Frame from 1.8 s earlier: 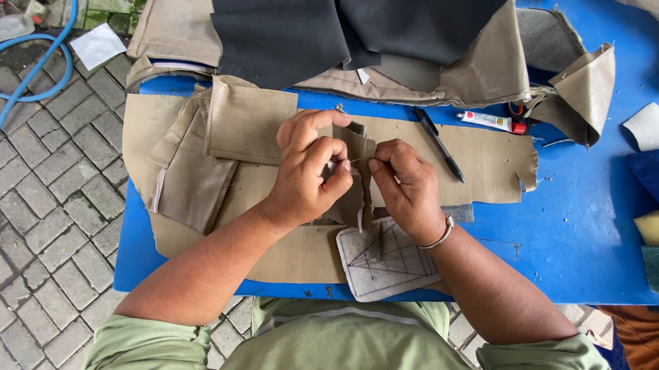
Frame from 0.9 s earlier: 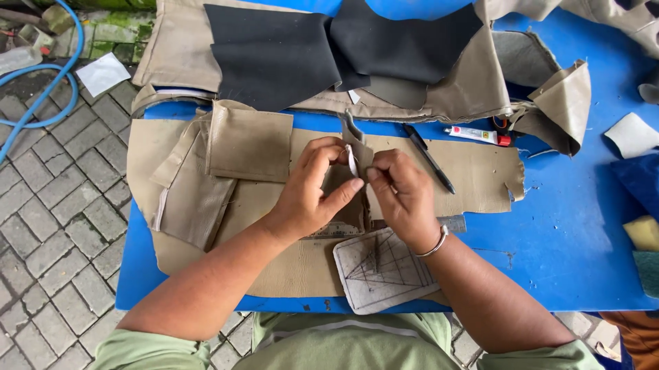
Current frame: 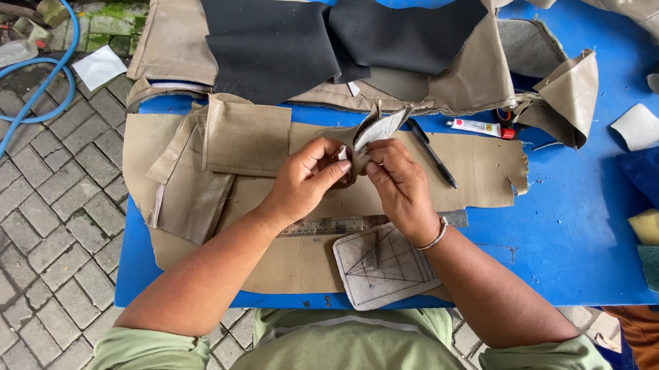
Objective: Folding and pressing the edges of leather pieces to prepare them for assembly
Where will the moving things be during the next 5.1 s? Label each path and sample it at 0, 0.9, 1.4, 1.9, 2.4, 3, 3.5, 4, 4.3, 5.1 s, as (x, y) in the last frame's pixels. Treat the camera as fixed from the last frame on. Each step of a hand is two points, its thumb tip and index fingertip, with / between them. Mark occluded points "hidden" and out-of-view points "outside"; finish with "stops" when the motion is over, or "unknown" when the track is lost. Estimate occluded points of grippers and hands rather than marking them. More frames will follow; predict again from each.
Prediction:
small tan leather piece with a white edge strip: (362, 144) (363, 146) (367, 155) (360, 172) (356, 169) (355, 168) (358, 174) (359, 164) (360, 165) (369, 156)
left hand: (349, 165)/(347, 160) (354, 167)/(352, 165) (357, 169)/(354, 168) (344, 162)/(342, 161) (347, 170)/(352, 160) (353, 174)/(347, 174) (345, 175)/(339, 174) (352, 173)/(345, 173) (348, 176)/(342, 176) (378, 187)/(356, 147)
right hand: (372, 161)/(368, 170) (366, 165)/(370, 166) (380, 164)/(386, 156) (392, 151)/(405, 140) (370, 168)/(394, 130) (367, 167)/(393, 132) (373, 164)/(398, 129) (371, 166)/(395, 135) (373, 162)/(398, 128) (384, 160)/(408, 127)

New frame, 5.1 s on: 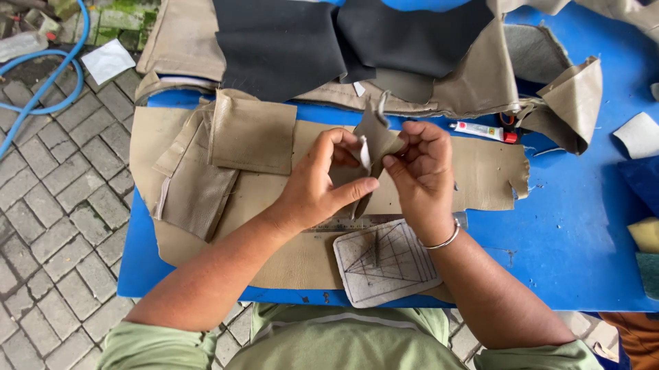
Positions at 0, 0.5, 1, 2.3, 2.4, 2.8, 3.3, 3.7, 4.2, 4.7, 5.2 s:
small tan leather piece with a white edge strip: (372, 154) (379, 149) (371, 150) (379, 142) (378, 139) (374, 149) (373, 164) (372, 152) (375, 142) stops
left hand: (380, 185)/(358, 145) (372, 160)/(366, 154) (353, 160)/(363, 152) (351, 159)/(343, 163) (367, 171)/(352, 151) (366, 160)/(362, 158) (362, 155)/(364, 156) (356, 163)/(358, 158) (367, 162)/(366, 156) (365, 163)/(366, 158) (356, 165)/(364, 147)
right hand: (386, 158)/(411, 126) (390, 155)/(413, 118) (379, 160)/(396, 124) (394, 151)/(413, 120) (393, 150)/(413, 118) (387, 160)/(405, 130) (387, 159)/(399, 131) (383, 163)/(399, 135) (387, 160)/(402, 134) (383, 163)/(399, 139) (386, 165)/(399, 142)

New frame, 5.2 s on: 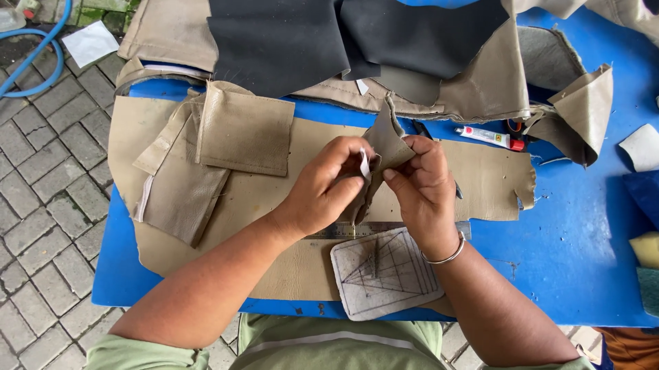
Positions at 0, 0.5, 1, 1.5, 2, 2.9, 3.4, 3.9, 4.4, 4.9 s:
left hand: (362, 175)/(371, 156) (365, 170)/(370, 166) (369, 175)/(370, 168) (376, 183)/(368, 175) (365, 165)/(356, 165) (360, 165)/(361, 173) (364, 169)/(350, 172) (359, 157)/(355, 166) (364, 160)/(360, 167) (368, 166)/(355, 175)
right hand: (391, 174)/(406, 150) (391, 171)/(407, 146) (394, 169)/(410, 144) (387, 171)/(401, 145) (385, 172)/(399, 148) (386, 172)/(402, 147) (380, 175)/(395, 155) (377, 176)/(391, 152) (364, 185)/(376, 169) (370, 184)/(377, 189)

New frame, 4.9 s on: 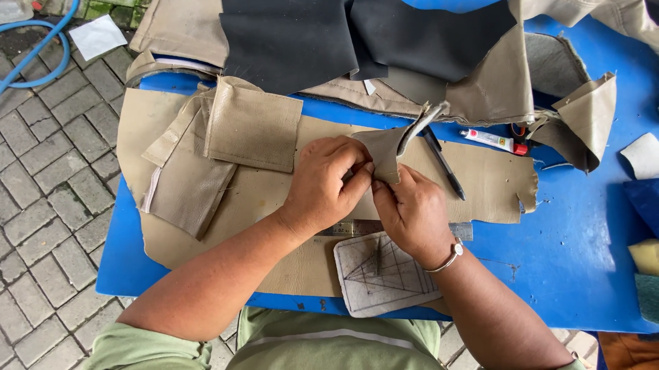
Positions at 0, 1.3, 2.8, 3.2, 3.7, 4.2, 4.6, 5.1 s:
small tan leather piece with a white edge strip: (384, 150) (406, 153) (380, 147) (378, 150) (381, 148) (378, 143) (361, 144) (377, 156)
left hand: (375, 162)/(362, 171) (392, 183)/(381, 161) (367, 162)/(364, 159) (369, 160)/(362, 158) (370, 161)/(373, 156) (373, 162)/(368, 158) (352, 158)/(350, 153) (368, 172)/(366, 168)
right hand: (376, 181)/(382, 186) (400, 174)/(403, 194) (380, 164)/(378, 165) (380, 164)/(382, 167) (379, 165)/(383, 167) (373, 164)/(384, 171) (391, 159)/(387, 165) (382, 167)/(380, 171)

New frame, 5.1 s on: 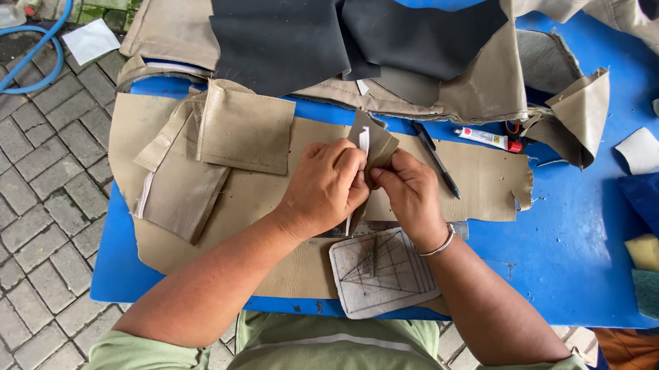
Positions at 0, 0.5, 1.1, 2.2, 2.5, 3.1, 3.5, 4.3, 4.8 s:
small tan leather piece with a white edge strip: (371, 157) (375, 157) (378, 154) (380, 155) (378, 157) (377, 156) (379, 154) (384, 147) (385, 147)
left hand: (362, 174)/(359, 170) (365, 166)/(357, 155) (369, 166)/(361, 164) (370, 165)/(362, 158) (367, 163)/(360, 163) (354, 167)/(344, 168) (377, 180)/(362, 151) (362, 167)/(368, 167) (369, 167)/(367, 163)
right hand: (376, 169)/(374, 172) (380, 162)/(377, 168) (377, 166)/(378, 176) (384, 167)/(380, 172) (379, 171)/(377, 174) (389, 165)/(382, 162) (386, 169)/(382, 169) (387, 163)/(381, 159) (385, 165)/(380, 162)

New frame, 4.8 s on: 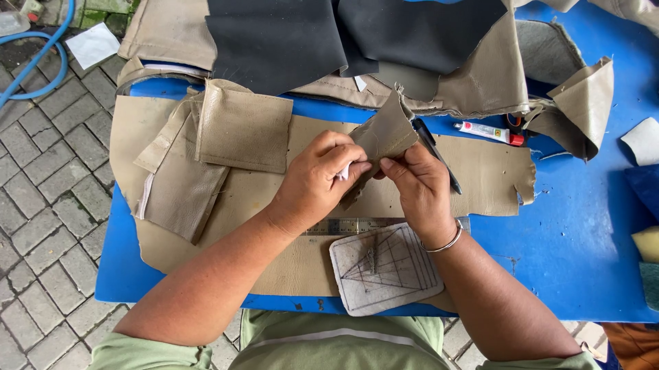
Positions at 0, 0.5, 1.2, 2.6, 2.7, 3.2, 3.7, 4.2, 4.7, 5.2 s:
left hand: (366, 163)/(364, 159) (366, 170)/(362, 164) (368, 180)/(362, 172) (360, 165)/(364, 166) (368, 175)/(363, 173) (371, 174)/(360, 171) (364, 167)/(365, 146) (362, 170)/(365, 165) (372, 173)/(362, 166) (367, 168)/(365, 162)

